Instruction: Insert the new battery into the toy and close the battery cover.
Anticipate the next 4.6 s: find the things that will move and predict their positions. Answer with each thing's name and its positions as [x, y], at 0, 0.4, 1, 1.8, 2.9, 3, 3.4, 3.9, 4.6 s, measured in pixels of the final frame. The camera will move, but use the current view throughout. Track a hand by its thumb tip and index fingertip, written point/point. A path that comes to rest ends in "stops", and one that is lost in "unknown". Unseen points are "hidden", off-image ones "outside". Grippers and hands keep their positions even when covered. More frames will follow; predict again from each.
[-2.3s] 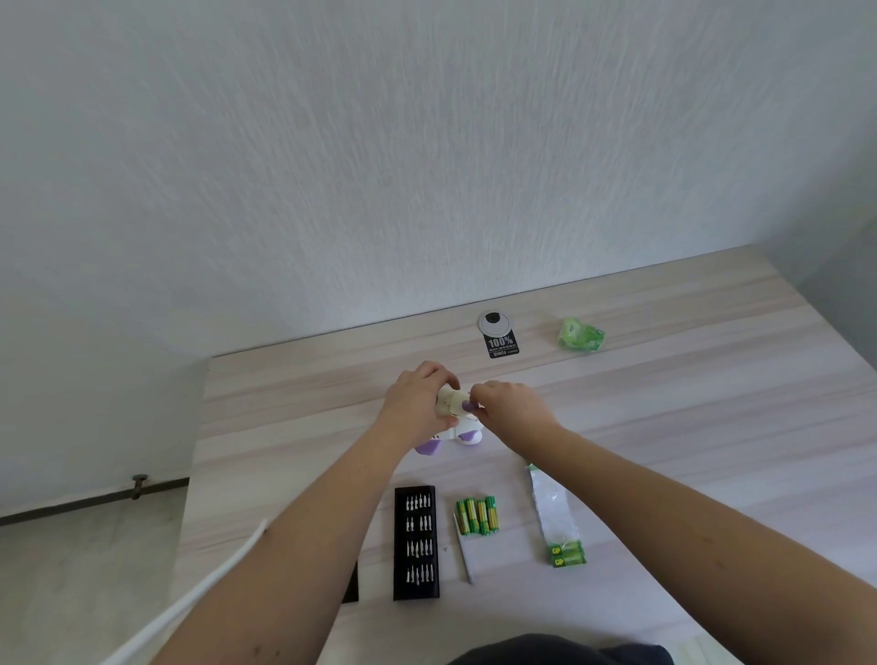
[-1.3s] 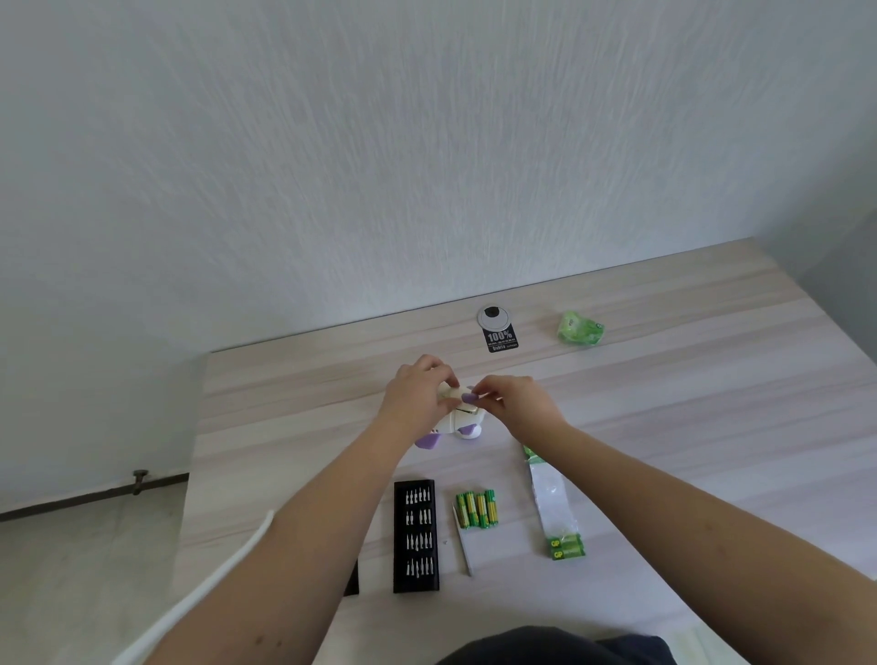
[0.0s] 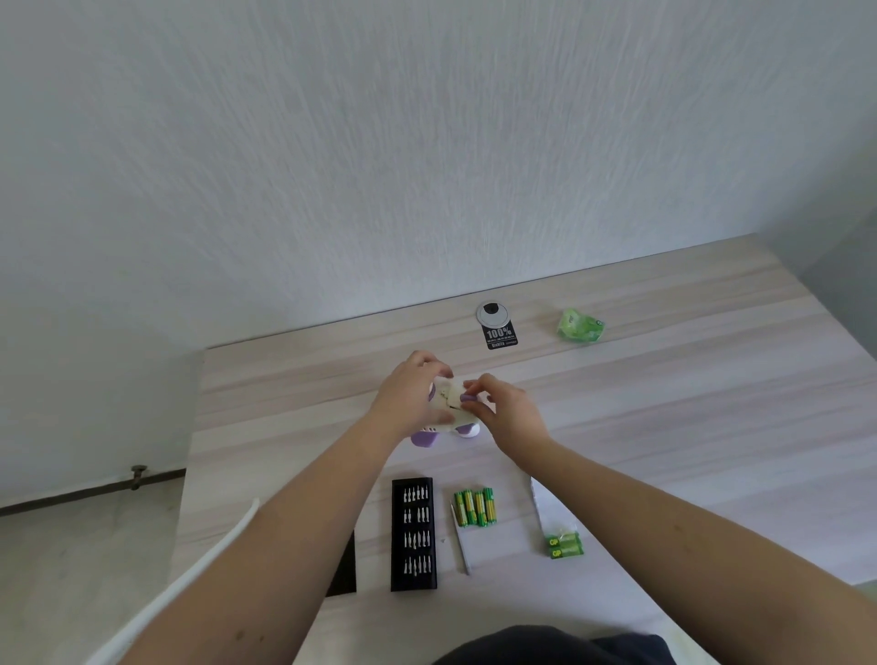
left hand: [455, 416]/[451, 377] [445, 425]/[451, 382] [446, 428]/[451, 390] [449, 401]/[450, 380] [440, 424]/[451, 366] [442, 424]/[452, 366] [441, 429]/[451, 369] stops
right hand: [465, 400]/[471, 400] [467, 397]/[472, 400] [464, 405]/[474, 407] [463, 408]/[468, 402] [447, 394]/[445, 386] [448, 393]/[447, 385] [439, 420]/[449, 384] [445, 395]/[442, 399] [442, 414]/[444, 396]

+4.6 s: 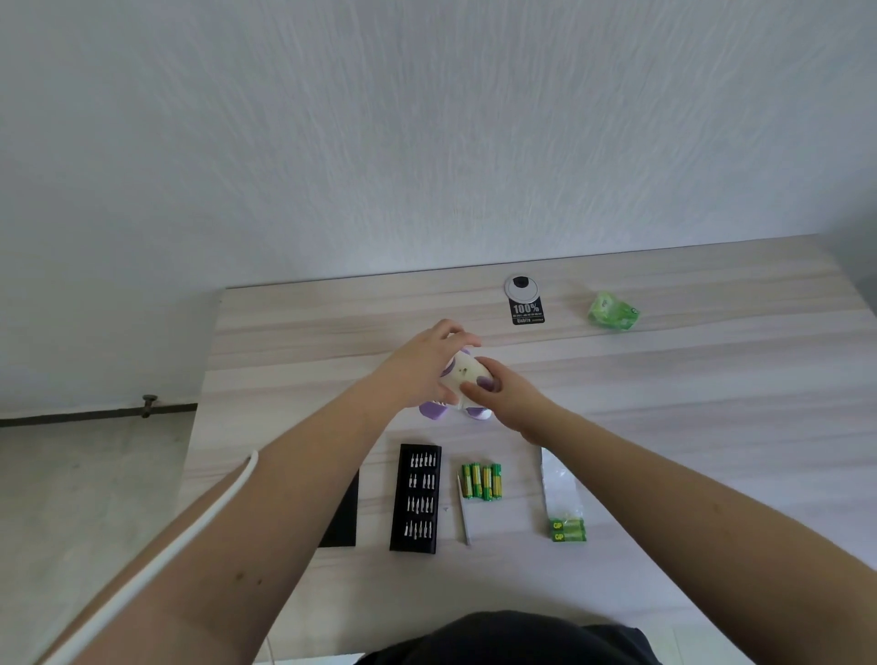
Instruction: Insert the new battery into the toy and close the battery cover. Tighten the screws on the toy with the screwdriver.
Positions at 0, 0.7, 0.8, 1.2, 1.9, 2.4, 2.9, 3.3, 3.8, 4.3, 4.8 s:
silver screwdriver: [463, 511] [463, 511] [463, 511] [463, 511] [463, 511] [461, 505] [469, 510] [483, 518] [495, 446] [462, 381] [433, 350]
tiny screw: [445, 509] [445, 509] [445, 509] [445, 509] [445, 509] hidden hidden hidden hidden [395, 322] [334, 266]
left hand: [453, 402]/[478, 345] [462, 404]/[472, 351] [469, 406]/[475, 356] [471, 407]/[474, 358] [472, 410]/[468, 355] [424, 506]/[419, 500] [445, 507]/[443, 500] [439, 499]/[448, 496] [449, 452]/[450, 449] [392, 322]/[399, 312] [332, 271]/[370, 266]
right hand: [462, 385]/[465, 367] [472, 385]/[480, 362] [482, 383]/[486, 360] [484, 384]/[487, 361] [500, 451]/[508, 465] [460, 524]/[474, 525] [478, 535]/[483, 536] [485, 537]/[489, 539] [500, 482]/[498, 481] [473, 437]/[466, 409] [460, 421]/[432, 405]

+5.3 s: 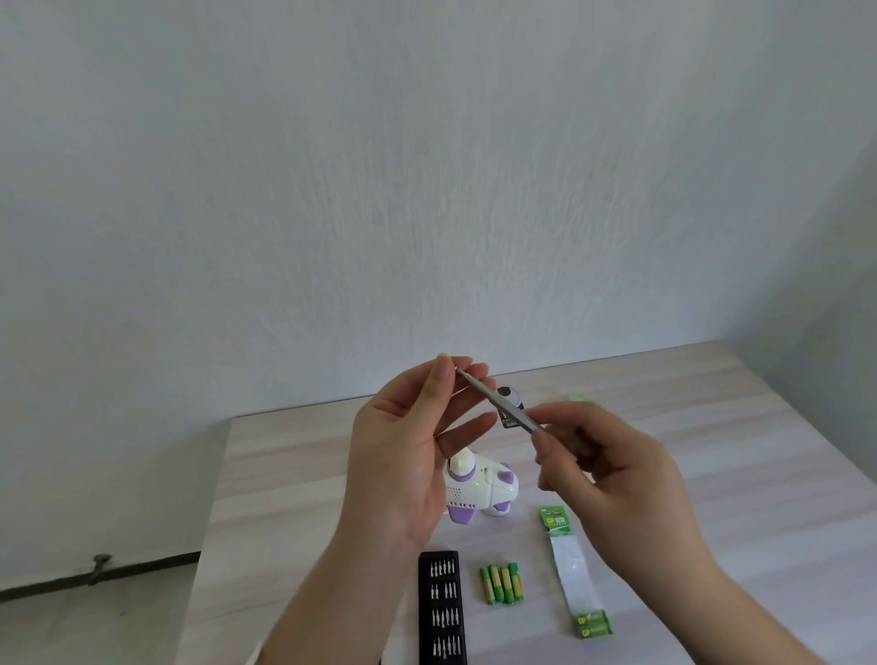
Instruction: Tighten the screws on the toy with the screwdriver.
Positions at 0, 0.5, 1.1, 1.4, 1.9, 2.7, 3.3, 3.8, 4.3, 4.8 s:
silver screwdriver: [503, 403] [540, 410] [561, 400] [583, 384] [595, 380] [526, 457] [518, 458] [516, 459] [493, 457] [487, 454]
tiny screw: [452, 365] [470, 378] [512, 368] [538, 355] [545, 356] [493, 456] [487, 463] [486, 463] hidden hidden
left hand: [449, 363]/[478, 364] [462, 369]/[484, 379] [500, 368]/[520, 374] [523, 365]/[541, 361] [477, 367]/[511, 374] [490, 475]/[456, 439] [485, 479]/[465, 453] stops
right hand: [541, 446]/[522, 422] [542, 431]/[543, 414] [547, 403]/[537, 401] [560, 395]/[555, 380] [574, 392]/[571, 380] [509, 462]/[514, 463] [503, 469]/[508, 466] [504, 467]/[507, 467] [502, 450]/[492, 448] [501, 452]/[498, 449]

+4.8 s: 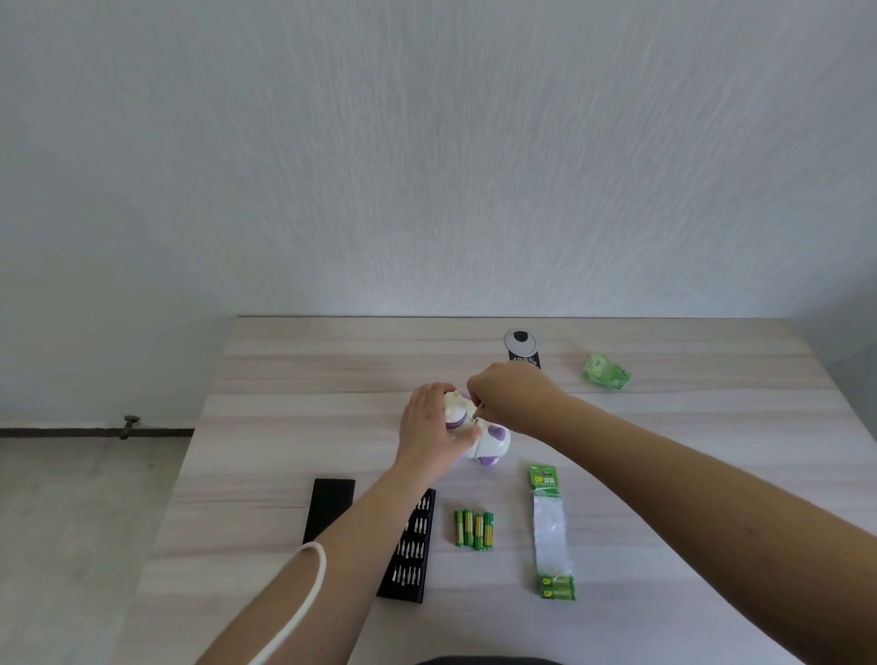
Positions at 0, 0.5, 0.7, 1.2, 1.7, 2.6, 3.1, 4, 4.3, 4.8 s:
right hand: [496, 407]/[495, 403] [479, 400]/[490, 398] [474, 403]/[502, 407] [477, 407]/[495, 405] [484, 410]/[482, 398] [495, 417]/[487, 404] [480, 400]/[499, 413] [485, 417]/[501, 420] [507, 420]/[505, 423] [498, 408]/[504, 414]

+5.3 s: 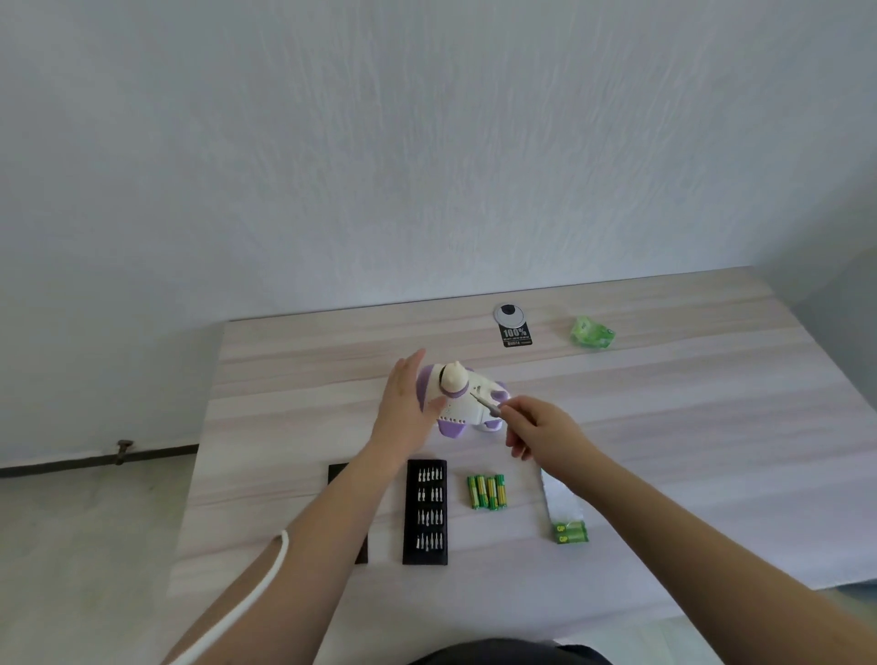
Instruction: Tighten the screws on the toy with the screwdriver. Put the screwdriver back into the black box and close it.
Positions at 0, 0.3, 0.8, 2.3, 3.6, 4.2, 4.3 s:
silver screwdriver: [489, 404] [445, 429] [402, 457] [409, 508] [416, 494] [414, 509] [415, 509]
left hand: [443, 396]/[420, 354] [428, 423]/[439, 427] [400, 435]/[401, 432] [411, 492]/[409, 496] [415, 489]/[412, 487] stops
right hand: [504, 409]/[495, 421] [457, 432]/[449, 444] [416, 409]/[404, 415] [444, 483]/[446, 480] [437, 485]/[438, 486] stops

